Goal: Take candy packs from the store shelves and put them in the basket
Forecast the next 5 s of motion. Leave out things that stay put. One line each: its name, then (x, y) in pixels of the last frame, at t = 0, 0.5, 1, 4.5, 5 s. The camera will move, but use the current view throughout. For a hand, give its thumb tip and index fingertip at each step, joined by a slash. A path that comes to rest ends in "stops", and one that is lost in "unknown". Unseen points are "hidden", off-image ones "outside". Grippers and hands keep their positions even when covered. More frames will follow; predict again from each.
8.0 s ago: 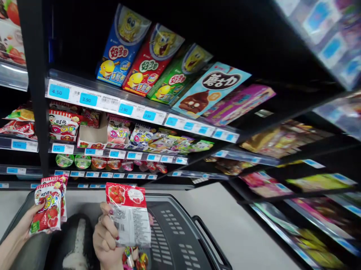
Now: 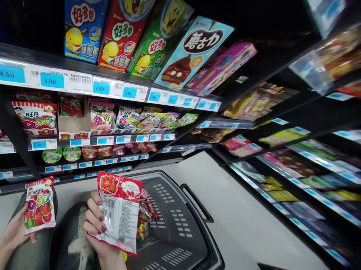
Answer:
red strawberry QQ candy pack: (117, 213) (150, 203) (144, 197) hidden hidden
red strawberry QQ candy pack: (72, 105) (72, 105) (72, 105) (72, 105) (67, 113)
right hand: (102, 197)/(98, 205) (156, 203)/(157, 208) unknown

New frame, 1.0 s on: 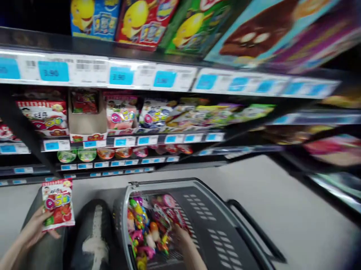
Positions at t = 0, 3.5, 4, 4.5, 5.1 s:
red strawberry QQ candy pack: (84, 101) (84, 101) (77, 111) (91, 210) (85, 230)

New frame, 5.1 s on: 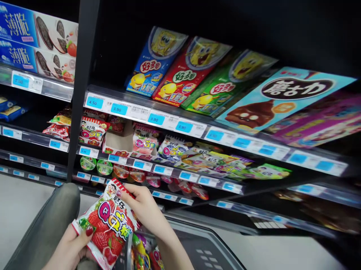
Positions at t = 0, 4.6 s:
left hand: (92, 225)/(99, 213) (102, 161)/(94, 146)
right hand: (115, 190)/(122, 202) (93, 131)/(92, 121)

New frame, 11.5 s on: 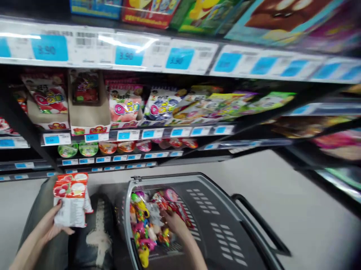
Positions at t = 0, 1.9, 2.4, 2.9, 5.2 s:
red lychee QQ candy pack: (70, 203) (185, 223) (164, 224) (164, 224) hidden
red lychee QQ candy pack: (83, 191) (67, 199) (71, 205) (90, 210) hidden
left hand: (65, 205)/(72, 203) (68, 214)/(68, 209) (69, 217)/(69, 218) (83, 215)/(88, 219) (57, 140)/(53, 122)
right hand: (155, 199)/(155, 209) (193, 215)/(190, 219) unknown

